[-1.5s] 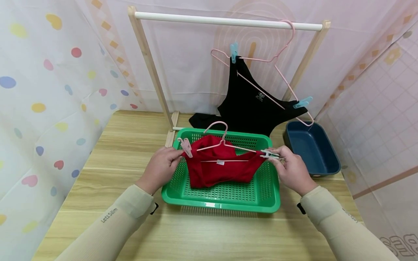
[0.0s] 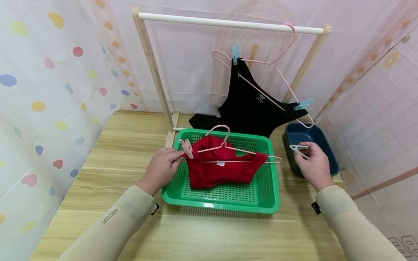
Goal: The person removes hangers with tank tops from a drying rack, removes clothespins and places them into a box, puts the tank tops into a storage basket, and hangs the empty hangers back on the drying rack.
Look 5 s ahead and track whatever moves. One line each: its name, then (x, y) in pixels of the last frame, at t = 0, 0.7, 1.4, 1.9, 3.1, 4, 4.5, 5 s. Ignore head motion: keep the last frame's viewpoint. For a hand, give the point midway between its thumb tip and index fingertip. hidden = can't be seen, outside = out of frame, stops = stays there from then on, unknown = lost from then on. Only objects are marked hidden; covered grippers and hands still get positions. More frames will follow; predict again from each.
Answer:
white clothespin: (298, 149) (309, 152) (301, 157) (299, 157) (298, 160) hidden hidden (298, 163)
right hand: (287, 148) (297, 152) (291, 155) (289, 155) (287, 158) (285, 147) (266, 138) (228, 151)

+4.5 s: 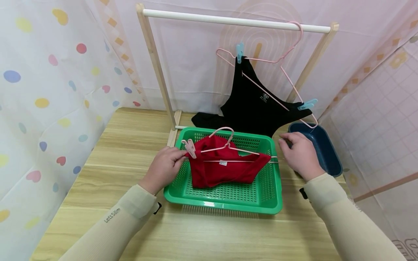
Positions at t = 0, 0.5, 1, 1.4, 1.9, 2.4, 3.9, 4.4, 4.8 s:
red tank top: (224, 167) (223, 167) (204, 174) (244, 164) stops
right hand: (269, 138) (231, 151) (192, 162) (176, 151) (176, 148) (176, 152) stops

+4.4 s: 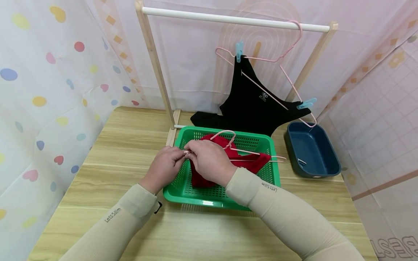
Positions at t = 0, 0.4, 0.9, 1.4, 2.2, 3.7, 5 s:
pink clothespin: (187, 152) (187, 152) (187, 152) (187, 153) (187, 153) (198, 162) (268, 150)
red tank top: (243, 162) (243, 162) (243, 162) (243, 162) (243, 162) (245, 165) (224, 166)
right hand: (176, 154) (176, 154) (176, 154) (176, 153) (175, 154) (184, 163) (257, 150)

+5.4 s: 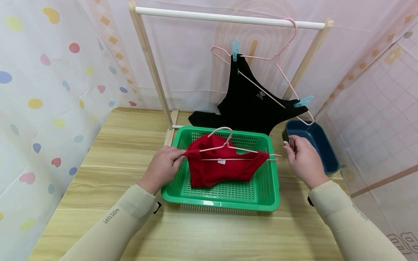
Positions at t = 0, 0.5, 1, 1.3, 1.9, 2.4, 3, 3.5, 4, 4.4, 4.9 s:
pink clothespin: (286, 144) (298, 146) (301, 150) (300, 151) (299, 153) (300, 153) (299, 154) (300, 153) (301, 153) (298, 154) (301, 158)
right hand: (276, 143) (289, 146) (293, 148) (292, 149) (291, 151) (291, 152) (290, 153) (293, 155) stops

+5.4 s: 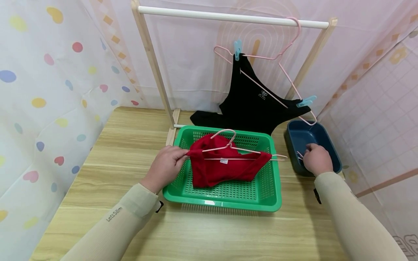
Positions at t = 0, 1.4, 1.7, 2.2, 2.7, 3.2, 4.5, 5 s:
pink wire hanger: (231, 146) (231, 147) (231, 147) (231, 148) (231, 148) (231, 148) (224, 142) (220, 140)
left hand: (182, 155) (182, 155) (182, 155) (182, 155) (181, 155) (182, 155) (176, 151) (172, 151)
right hand: (295, 148) (256, 146) (253, 147) (245, 151) (242, 154) (243, 154) (248, 152) (252, 151)

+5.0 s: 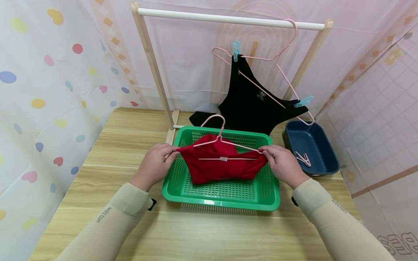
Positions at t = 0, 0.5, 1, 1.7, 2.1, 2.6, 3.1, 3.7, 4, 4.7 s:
pink wire hanger: (219, 140) (217, 140) (216, 139) (214, 138) (213, 138) (210, 136) (208, 134) stops
left hand: (172, 151) (170, 151) (169, 151) (167, 150) (166, 150) (164, 148) stops
right hand: (250, 151) (253, 150) (255, 149) stops

